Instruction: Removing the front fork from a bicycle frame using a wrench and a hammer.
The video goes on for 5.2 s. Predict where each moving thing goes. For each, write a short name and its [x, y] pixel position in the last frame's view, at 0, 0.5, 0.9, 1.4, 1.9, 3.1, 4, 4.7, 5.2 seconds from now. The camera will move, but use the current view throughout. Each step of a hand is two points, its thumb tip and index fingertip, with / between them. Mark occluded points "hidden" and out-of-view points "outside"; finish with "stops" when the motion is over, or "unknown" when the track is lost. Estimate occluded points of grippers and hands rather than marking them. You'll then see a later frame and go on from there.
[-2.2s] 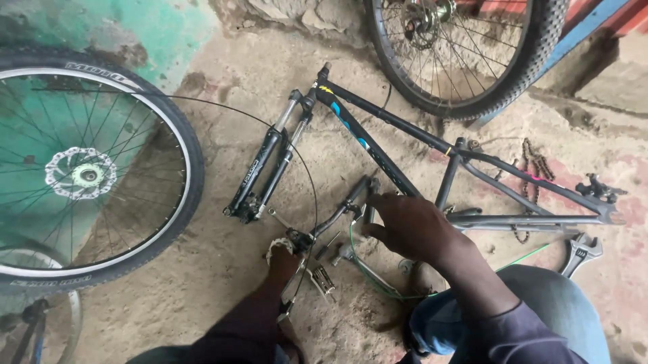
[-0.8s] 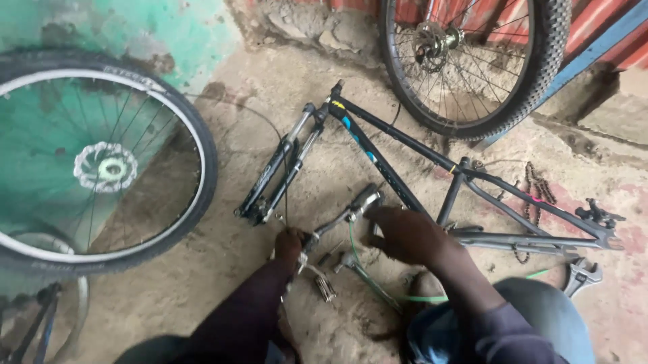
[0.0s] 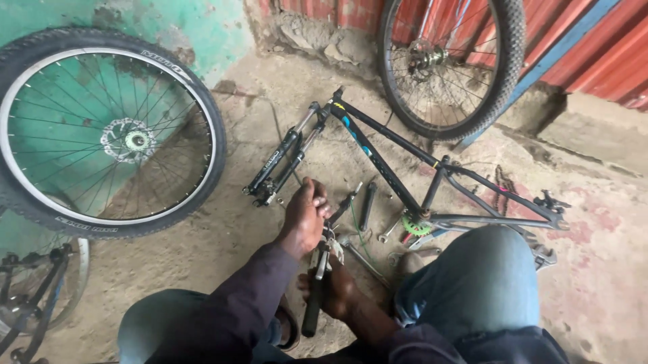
handlebar with brake levers and green cable: [326, 231] [319, 216] [307, 203] [310, 199] [283, 192] [292, 204] [333, 231] [318, 229] [330, 233]
left hand: [304, 177]/[319, 194] [291, 203]/[301, 214] [309, 176]/[312, 181] [325, 185]/[318, 177] [279, 152]/[281, 167] [294, 195]/[295, 208] [342, 228]/[335, 241] [338, 210]/[324, 222] [358, 228]/[337, 229]
right hand: [337, 249]/[310, 269] [361, 283]/[346, 289] [338, 289]/[341, 289] [396, 192]/[381, 207] [407, 181]/[404, 179] [329, 206]/[326, 210] [372, 155]/[370, 157] [377, 149]/[382, 134] [362, 162]/[360, 166]

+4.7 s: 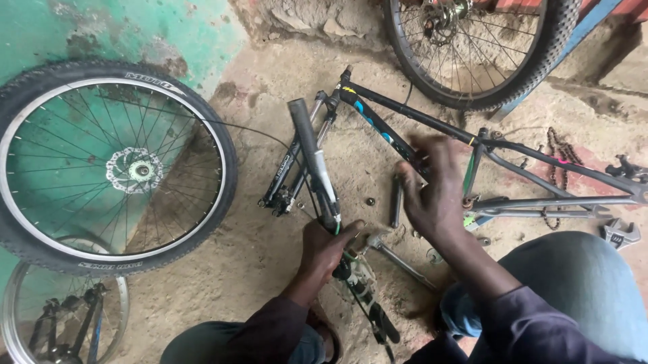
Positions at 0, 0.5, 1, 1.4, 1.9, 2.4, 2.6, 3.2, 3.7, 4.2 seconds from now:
handlebar with brake levers and green cable: [339, 248] [354, 260] [349, 250] [347, 249] [348, 244] [353, 248] [358, 249] [356, 252] [357, 256] [297, 237]
left hand: [359, 222]/[345, 237] [386, 243]/[361, 245] [327, 200]/[333, 223] [306, 200]/[327, 223] [328, 204]/[333, 219] [355, 214]/[351, 225] [365, 218]/[355, 230] [340, 205]/[350, 228] [338, 205]/[346, 230] [217, 181]/[256, 205]
right hand: [400, 161]/[404, 139] [382, 174]/[379, 178] [357, 224]/[346, 239] [360, 231]/[351, 246] [353, 237]/[342, 235] [369, 216]/[358, 230] [371, 215]/[354, 214] [366, 216]/[358, 216] [367, 215]/[361, 217] [357, 232]/[355, 222]

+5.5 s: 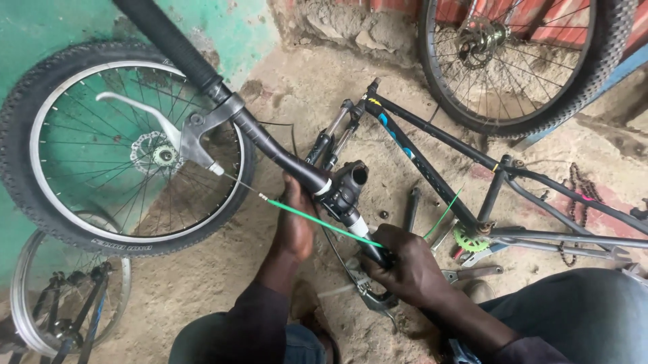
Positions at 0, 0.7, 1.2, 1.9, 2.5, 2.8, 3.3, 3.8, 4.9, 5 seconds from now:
handlebar with brake levers and green cable: [337, 202] [335, 208] [341, 213] [362, 230] [343, 207] [352, 207] [344, 200] [238, 177] [338, 204] [332, 202]
left hand: [283, 181]/[318, 173] [330, 196]/[350, 199] [333, 197]/[346, 205] [371, 219]/[373, 225] [355, 192]/[354, 200] [375, 206]/[369, 202] [364, 190]/[360, 198] [216, 146]/[247, 169] [370, 214]/[364, 212] [363, 205]/[359, 205]
right hand: [363, 261]/[369, 262] [350, 262]/[361, 243] [358, 254]/[367, 220] [385, 220]/[363, 244] [379, 220]/[380, 210] [388, 207]/[396, 192] [400, 209]/[392, 197] [408, 221]/[410, 215] [416, 194]/[405, 172] [411, 200]/[399, 183]

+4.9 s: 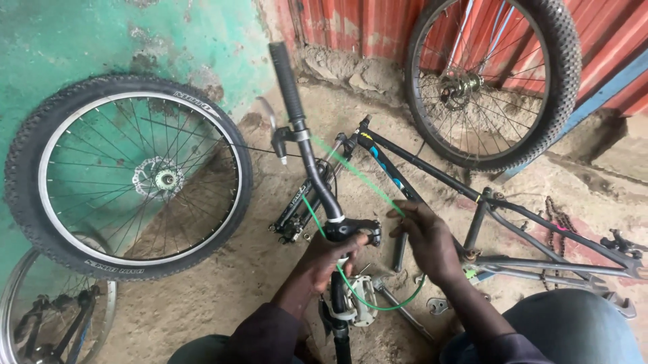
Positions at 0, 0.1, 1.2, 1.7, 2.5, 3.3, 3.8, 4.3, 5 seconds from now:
handlebar with brake levers and green cable: [337, 229] [332, 227] [298, 176] [205, 235] outside hidden hidden [165, 327] [165, 327]
black bicycle frame with front fork: [437, 199] [437, 199] [437, 199] [437, 199] [437, 199] [437, 199] [431, 209] [447, 202] [397, 200]
left hand: [366, 238]/[360, 237] [360, 230]/[356, 231] [317, 184]/[312, 188] [216, 246]/[208, 247] outside [250, 245]/[241, 231] [296, 202]/[280, 199] [306, 199]/[299, 204] [245, 227]/[238, 222]
right hand: [408, 221]/[398, 201] [403, 226]/[392, 210] [371, 262]/[371, 244] [371, 306]/[363, 289] [217, 329]/[211, 326] [401, 260]/[403, 253] [474, 228]/[482, 231] [494, 222]/[508, 241] [506, 201]/[503, 208]

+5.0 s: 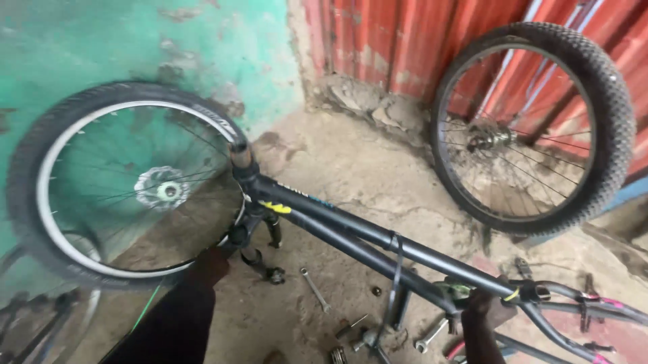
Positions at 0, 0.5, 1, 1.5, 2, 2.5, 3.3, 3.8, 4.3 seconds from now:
black bicycle frame with front fork: [390, 258] [374, 311] [395, 294] [379, 286] [377, 279] [390, 274] [416, 275] [415, 271] [412, 271]
small headset spacer ring: hidden hidden hidden [311, 194] [343, 170] hidden hidden hidden hidden
left hand: [232, 265]/[226, 259] [237, 249]/[258, 239] [318, 230]/[304, 229] [317, 213]/[311, 207] [327, 206]/[314, 199] [324, 209]/[299, 184] [326, 200]/[318, 181] [323, 207]/[320, 185] [311, 204]/[318, 183]

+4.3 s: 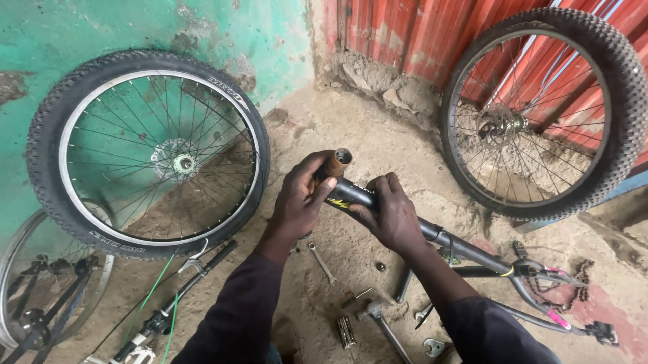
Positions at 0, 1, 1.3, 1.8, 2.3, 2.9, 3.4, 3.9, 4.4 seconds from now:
black bicycle frame with front fork: [425, 243] [419, 242] [420, 241] [423, 244] [425, 245] [432, 246] [430, 242] [413, 227] [403, 218]
left hand: [332, 178]/[339, 157] [345, 180]/[339, 158] [347, 177]/[329, 159] [372, 171]/[348, 172] [364, 185]/[350, 180] [352, 185]/[346, 165] [346, 178]/[347, 161] [350, 162]/[343, 141] [351, 166]/[344, 146]
right hand: [349, 207]/[368, 191] [357, 180]/[361, 180] [340, 201]/[359, 181] [346, 203]/[362, 188] [334, 209]/[361, 191] [345, 205]/[371, 192] [347, 197]/[377, 173] [361, 295]/[364, 295] [381, 300]/[389, 299]

